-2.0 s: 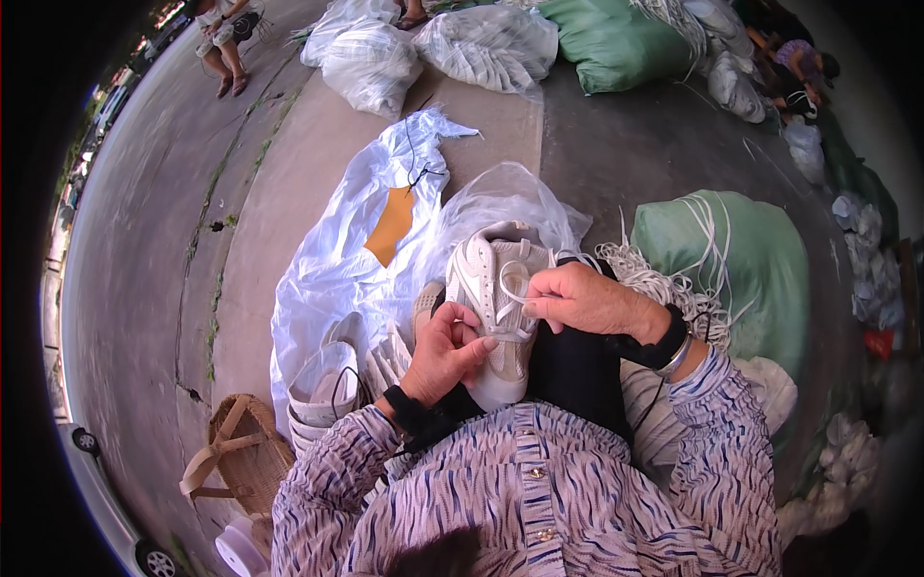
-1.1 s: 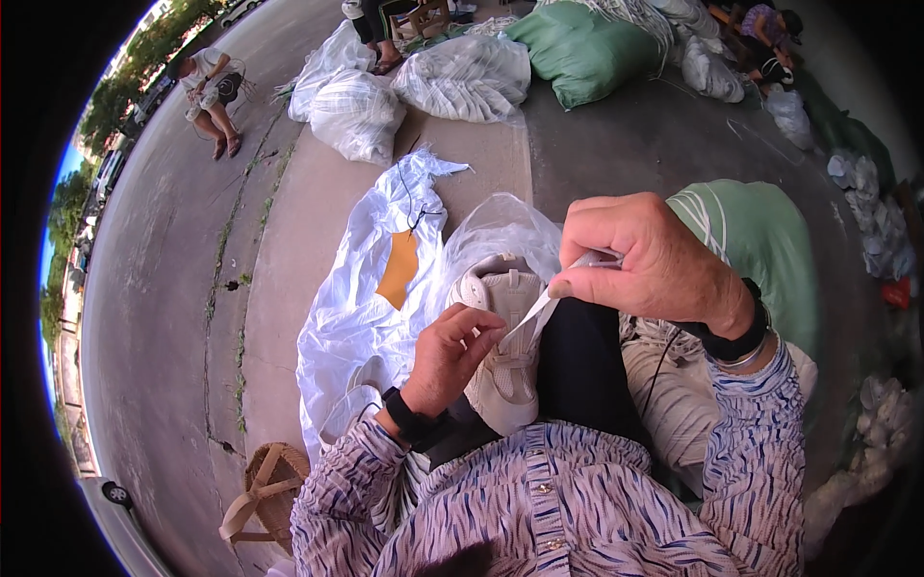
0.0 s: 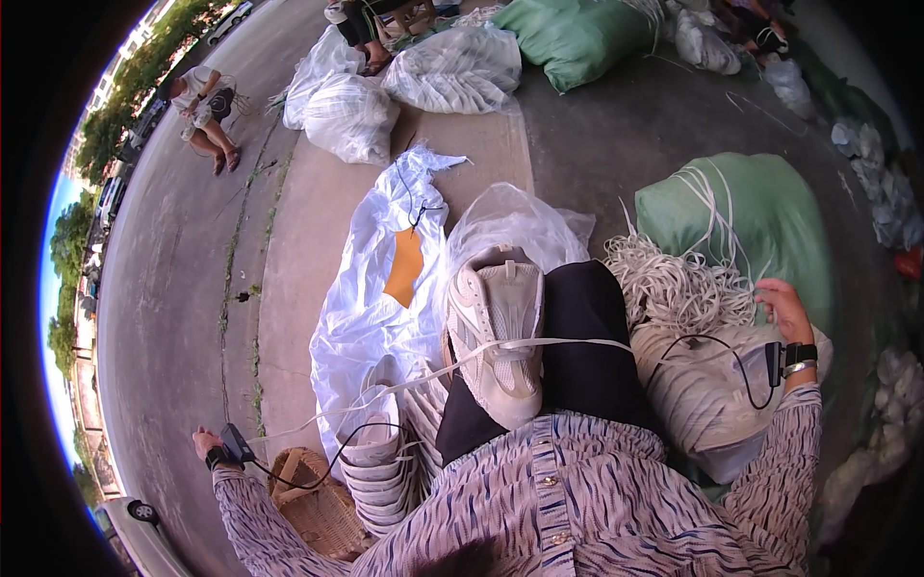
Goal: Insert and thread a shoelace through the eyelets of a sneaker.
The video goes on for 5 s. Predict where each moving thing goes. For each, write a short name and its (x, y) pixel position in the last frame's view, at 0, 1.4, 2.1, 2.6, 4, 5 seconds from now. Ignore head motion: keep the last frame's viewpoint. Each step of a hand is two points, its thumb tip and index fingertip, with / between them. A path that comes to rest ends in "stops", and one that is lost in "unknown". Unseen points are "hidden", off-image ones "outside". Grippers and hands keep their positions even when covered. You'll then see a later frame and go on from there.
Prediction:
left hand: (196, 415)/(203, 412) (490, 345)/(481, 345) (487, 349)/(485, 352) (478, 353)/(487, 326) (523, 292)/(523, 293) (493, 305)/(489, 302)
right hand: (760, 285)/(754, 283) (561, 314)/(549, 297) (549, 334)/(557, 331) (542, 344)/(541, 331) (543, 341)/(537, 334) (545, 351)/(539, 335)

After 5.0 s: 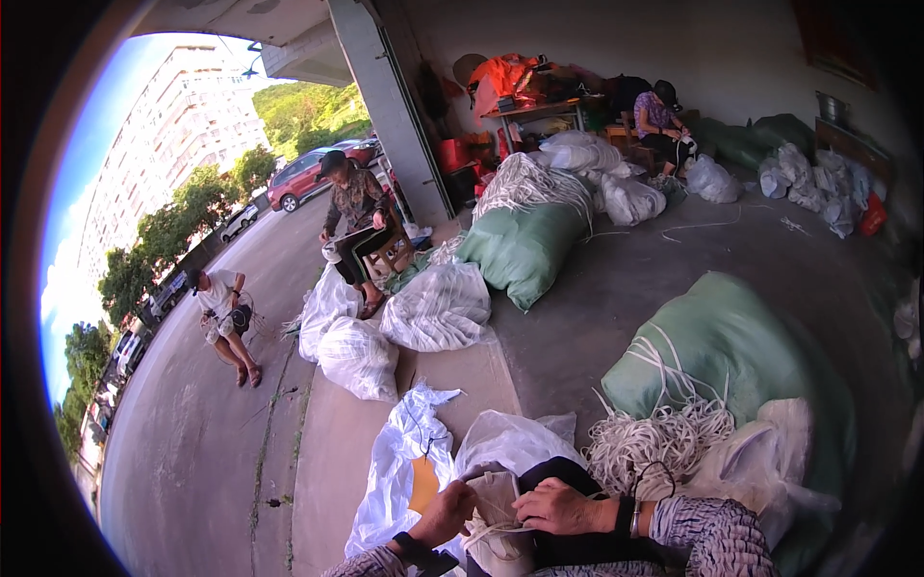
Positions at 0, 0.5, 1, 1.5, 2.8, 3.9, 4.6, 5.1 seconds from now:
left hand: (482, 503)/(479, 502) (407, 485)/(411, 486) (220, 533)/(224, 530) (480, 534)/(483, 523) (470, 537)/(472, 530) (478, 542)/(465, 536) (453, 525)/(448, 524) (424, 523)/(423, 523)
right hand: (529, 528)/(521, 517) (523, 511)/(523, 518) (729, 346)/(726, 349) (542, 557)/(543, 555) (538, 528)/(535, 523) (533, 522)/(530, 523) (518, 520)/(524, 524) (538, 513)/(545, 513)

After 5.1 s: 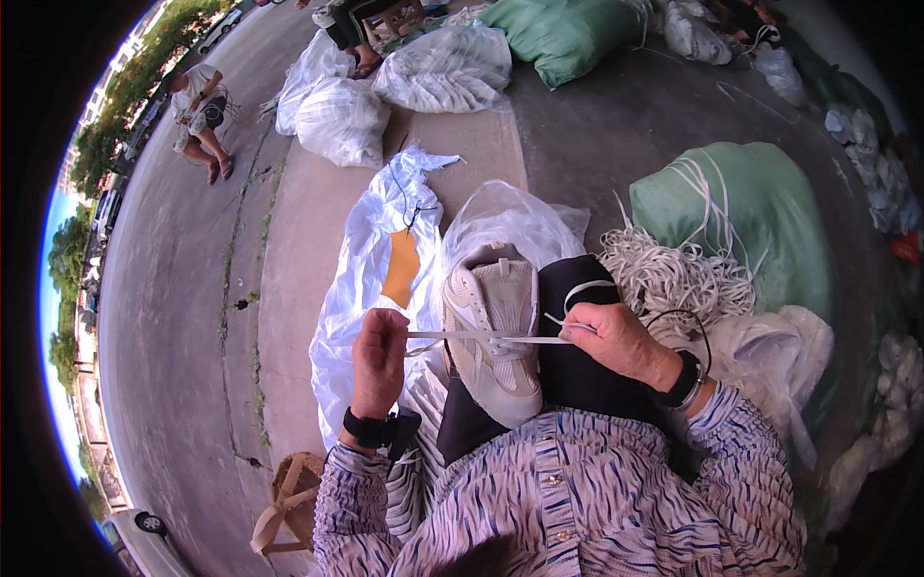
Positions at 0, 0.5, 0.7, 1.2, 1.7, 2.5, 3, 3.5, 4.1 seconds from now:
white sneaker: (494, 336) (494, 336) (494, 336) (494, 336) (498, 337) (501, 338) (496, 344) (512, 356) (506, 363)
white flat shoelace: (500, 339) (503, 339) (507, 337) (512, 343) (510, 345) (507, 345) (498, 348) (518, 353) (500, 359)
left hand: (406, 326)/(404, 327) (424, 337)/(422, 312) (455, 331)/(460, 319) (476, 344)/(474, 344) (477, 342)/(478, 351) (481, 333)/(477, 328) (481, 329)/(483, 321) (509, 335)/(501, 327) (493, 291)/(500, 294)
right hand: (562, 331)/(569, 332) (616, 277)/(606, 278) (559, 293)/(554, 287) (551, 324)/(553, 320) (544, 327)/(549, 325) (550, 327)/(545, 320) (535, 331)/(533, 326) (543, 331)/(544, 326) (495, 328)/(489, 330)

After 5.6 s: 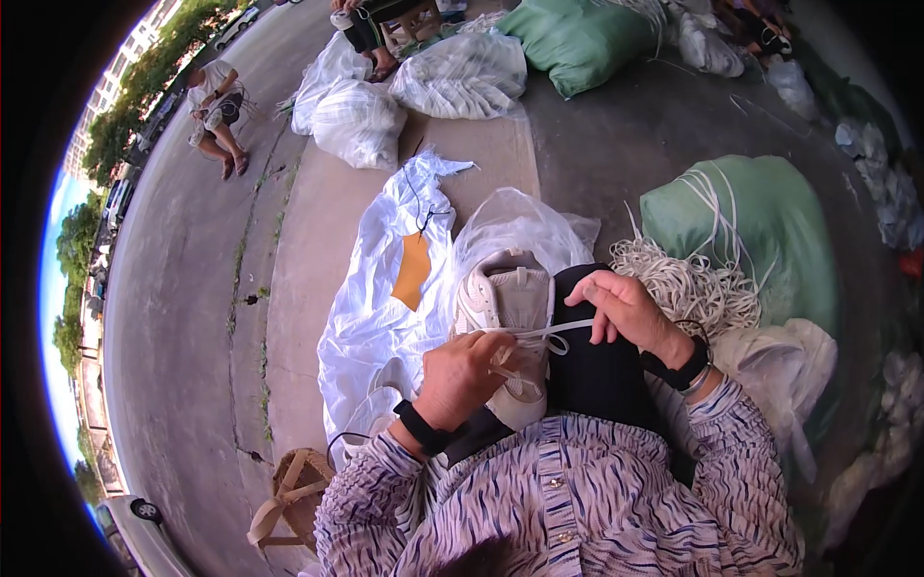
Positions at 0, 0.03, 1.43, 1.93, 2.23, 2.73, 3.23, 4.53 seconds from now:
white flat shoelace: (536, 336) (536, 336) (518, 342) (516, 337) (514, 332) (510, 334) (519, 334) (517, 340)
left hand: (504, 360)/(500, 348) (506, 359)/(504, 348) (475, 342)/(461, 347) (409, 293)/(406, 284) (347, 283)/(346, 273) (360, 310)/(364, 306) (460, 322)/(464, 337) (478, 333)/(483, 350)
right hand: (615, 277)/(601, 289) (593, 296)/(580, 304) (559, 362)/(559, 359) (556, 337)/(561, 332) (556, 359)/(553, 349) (592, 340)/(593, 341) (590, 295)/(581, 280) (564, 323)/(569, 327)

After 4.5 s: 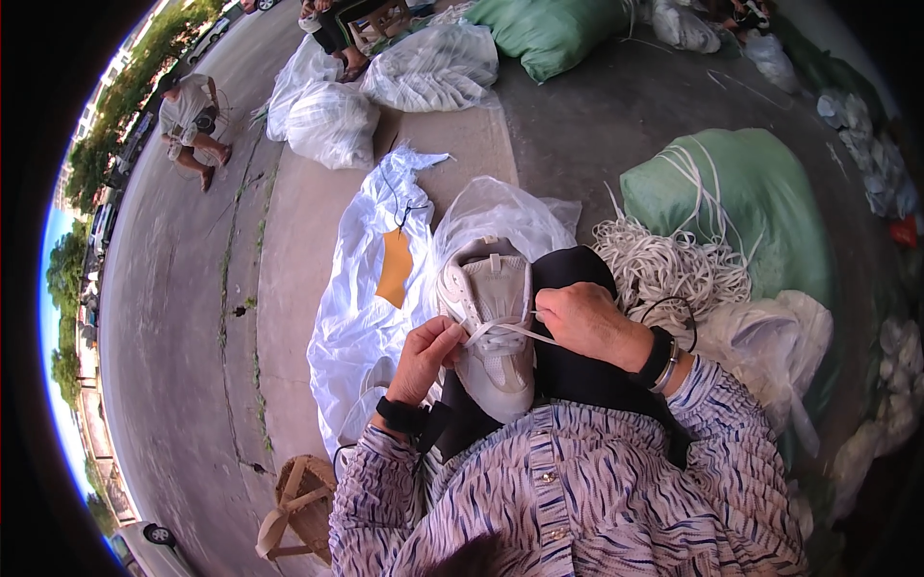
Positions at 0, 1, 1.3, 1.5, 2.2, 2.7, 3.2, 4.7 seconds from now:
white flat shoelace: (498, 330) (501, 328) (499, 334) (494, 336) (502, 348) (520, 319) stops
left hand: (458, 326)/(465, 343) (470, 325)/(462, 328) (478, 320)/(479, 298) (473, 317)/(481, 304) (492, 322)/(487, 315) (479, 308)/(483, 298) (474, 312)/(479, 305) (471, 314)/(464, 309)
right hand: (545, 309)/(551, 313) (543, 315)/(547, 315) (539, 308)/(526, 300) (540, 313)/(533, 307) (533, 318)/(528, 311) (548, 248)/(541, 253) (546, 276)/(530, 275) unknown

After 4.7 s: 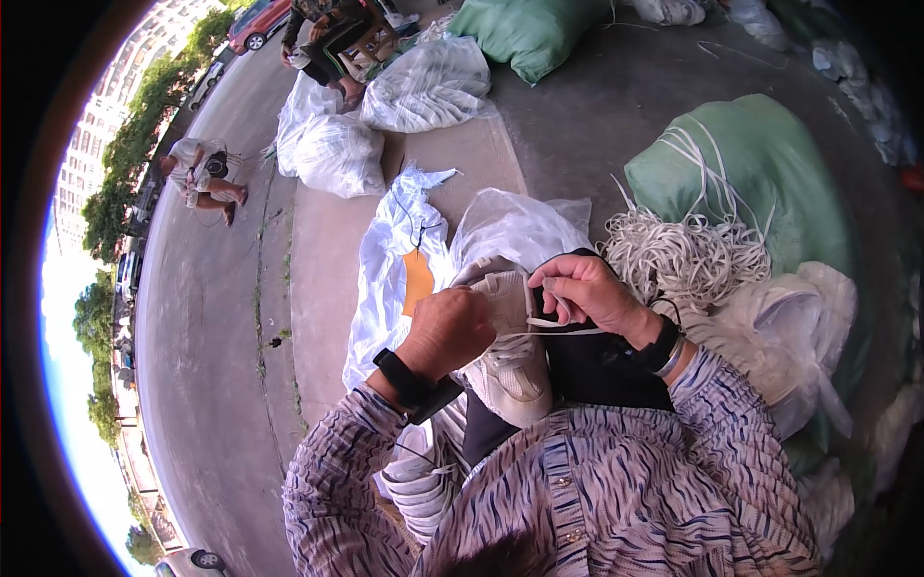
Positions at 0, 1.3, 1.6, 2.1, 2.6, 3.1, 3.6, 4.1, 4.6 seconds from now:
white sneaker: (507, 345) (508, 347) (520, 364) (524, 366) (521, 364) (507, 351) (494, 316) (500, 346) (500, 346)
white flat shoelace: (525, 330) (527, 330) (536, 331) (555, 325) (546, 324) (526, 330) (549, 333) (511, 339) (522, 353)
left hand: (479, 328)/(473, 324) (491, 327)/(493, 323) (506, 328)/(507, 320) (509, 326)/(509, 317) (509, 333)/(512, 322) (510, 314)/(511, 310) (552, 364)/(550, 357) (488, 318)/(489, 300) (482, 326)/(484, 319)

